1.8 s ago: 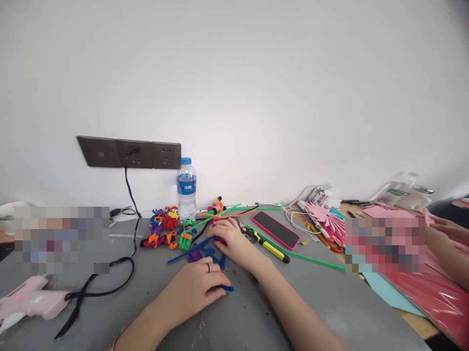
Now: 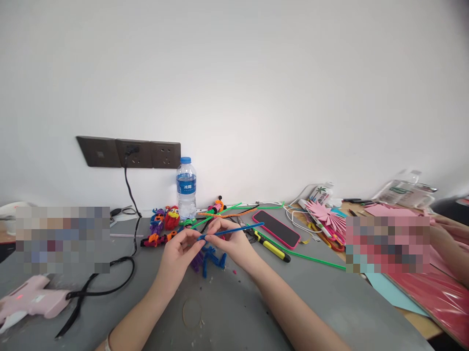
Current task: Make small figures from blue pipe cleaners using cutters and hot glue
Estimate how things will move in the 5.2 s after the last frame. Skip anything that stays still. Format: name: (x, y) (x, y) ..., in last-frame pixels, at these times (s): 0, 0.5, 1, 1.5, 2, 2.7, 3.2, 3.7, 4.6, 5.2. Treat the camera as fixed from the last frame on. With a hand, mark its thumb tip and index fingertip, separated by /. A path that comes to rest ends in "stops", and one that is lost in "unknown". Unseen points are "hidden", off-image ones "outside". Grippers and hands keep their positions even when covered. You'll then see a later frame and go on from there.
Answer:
long blue pipe cleaner: (232, 230) (231, 231) (236, 259) (235, 243) (229, 221) (226, 229) (227, 226) (230, 228) (228, 234) (231, 243)
short blue pipe cleaner piece: (201, 238) (199, 236) (201, 236) (201, 236) (203, 236) (198, 236) (202, 235) (204, 238) (208, 250) (215, 262)
left hand: (205, 240)/(201, 240) (201, 238)/(199, 237) (200, 238)/(197, 237) (197, 236)/(197, 238) (198, 236)/(197, 240) (201, 237)/(198, 235) (198, 234)/(196, 234) (201, 237)/(197, 235) (205, 241)/(202, 244) (211, 252)/(205, 256)
right hand: (205, 236)/(213, 238) (206, 234)/(210, 237) (210, 239)/(215, 247) (208, 236)/(208, 240) (211, 228)/(213, 232) (207, 232)/(212, 235) (210, 230)/(211, 233) (211, 235)/(212, 238) (215, 251)/(216, 252) (224, 270)/(223, 264)

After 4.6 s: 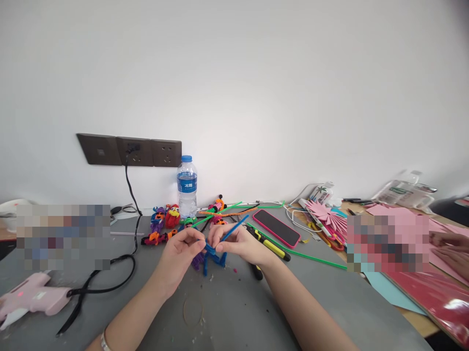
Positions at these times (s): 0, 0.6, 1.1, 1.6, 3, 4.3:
long blue pipe cleaner: (229, 233) (232, 242) (231, 226) (227, 227) (225, 228) (220, 241)
short blue pipe cleaner piece: (209, 249) (216, 261) (209, 229) (200, 231) hidden hidden
left hand: (206, 240)/(203, 243) (212, 250)/(206, 254) (215, 248)/(214, 245) (205, 235)/(202, 243) (209, 240)/(209, 250) (199, 232)/(198, 231)
right hand: (216, 249)/(217, 251) (225, 269)/(224, 263) (215, 235)/(218, 234) (211, 238)/(211, 236) (210, 240)/(216, 236) (204, 240)/(210, 242)

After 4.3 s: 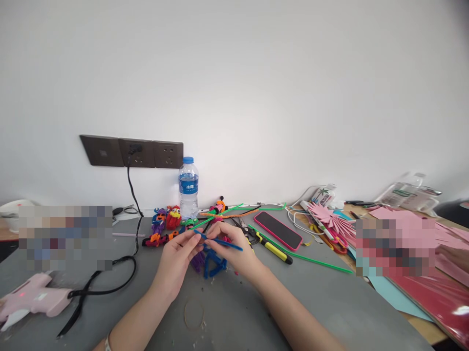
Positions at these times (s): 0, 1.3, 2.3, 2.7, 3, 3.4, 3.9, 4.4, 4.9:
long blue pipe cleaner: (221, 243) (217, 231) (216, 231) (215, 232) (213, 233) (212, 234) (205, 238) (202, 235) (206, 237)
left hand: (201, 234)/(199, 232) (206, 236)/(202, 232) (212, 243)/(210, 243) (210, 246)/(209, 250) (208, 246)/(208, 252) (205, 238)/(203, 239) (206, 236)/(204, 243) (201, 234)/(199, 234) (205, 236)/(201, 239)
right hand: (206, 242)/(212, 244) (210, 234)/(209, 236) (210, 236)/(211, 237) (209, 237)/(209, 237) (208, 237)/(210, 238) (213, 232)/(215, 235) (211, 239)/(211, 248) (209, 243)/(203, 244) (210, 236)/(210, 240)

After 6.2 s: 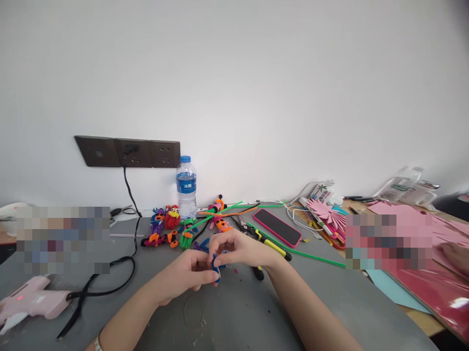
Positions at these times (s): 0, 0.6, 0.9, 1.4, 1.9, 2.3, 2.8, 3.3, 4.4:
long blue pipe cleaner: (215, 268) (208, 245) (207, 241) (202, 238) stops
left hand: (221, 272)/(217, 277) (214, 248)/(217, 255) (210, 245)/(212, 252) (207, 243)/(209, 250) (205, 242)/(209, 249) (204, 241)/(207, 244) (206, 243)/(209, 249) (203, 243)/(207, 250) (201, 240)/(205, 246)
right hand: (214, 264)/(211, 264) (210, 242)/(211, 246) (216, 225)/(215, 227) (209, 233)/(199, 236) (208, 238)/(203, 233) (207, 236)/(200, 233) (208, 234)/(202, 235) (208, 236)/(201, 238) (205, 239)/(200, 235)

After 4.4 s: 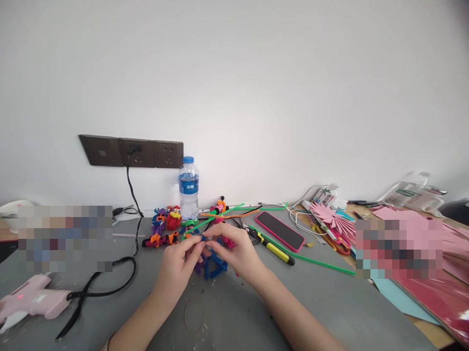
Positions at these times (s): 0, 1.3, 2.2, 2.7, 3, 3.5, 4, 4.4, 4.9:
long blue pipe cleaner: (203, 239) (205, 243) (200, 240) (221, 262) (219, 258) (220, 260) hidden hidden hidden
left hand: (203, 242)/(206, 248) (203, 244)/(207, 248) (204, 240)/(202, 242) (215, 259)/(223, 261) (212, 255)/(220, 255) (213, 259)/(220, 260) (215, 258)/(221, 258) (204, 239)/(204, 245) (185, 227)/(187, 235)
right hand: (208, 241)/(203, 237) (206, 247)/(208, 246) (222, 232)/(217, 231) (223, 235)/(217, 232) (222, 232)/(217, 234) (222, 235)/(218, 240) (220, 235)/(217, 239) (221, 234)/(217, 238) (188, 319)/(188, 310)

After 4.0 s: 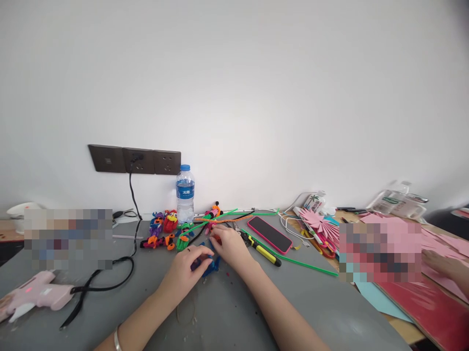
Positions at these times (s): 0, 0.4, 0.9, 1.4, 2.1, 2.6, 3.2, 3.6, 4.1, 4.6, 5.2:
left hand: (207, 258)/(213, 258) (198, 240)/(197, 245) (181, 228)/(182, 236) (179, 227)/(181, 232) (197, 242)/(196, 240) (196, 241)/(195, 239) (196, 240)/(195, 242) stops
right hand: (213, 237)/(210, 241) (214, 237)/(210, 240) (181, 313)/(181, 304) (205, 247)/(207, 250) (207, 239)/(205, 238) (205, 238)/(207, 239) (204, 239)/(205, 241) (204, 236)/(205, 240) (204, 236)/(206, 241) (204, 237)/(206, 242) (207, 231)/(205, 236)

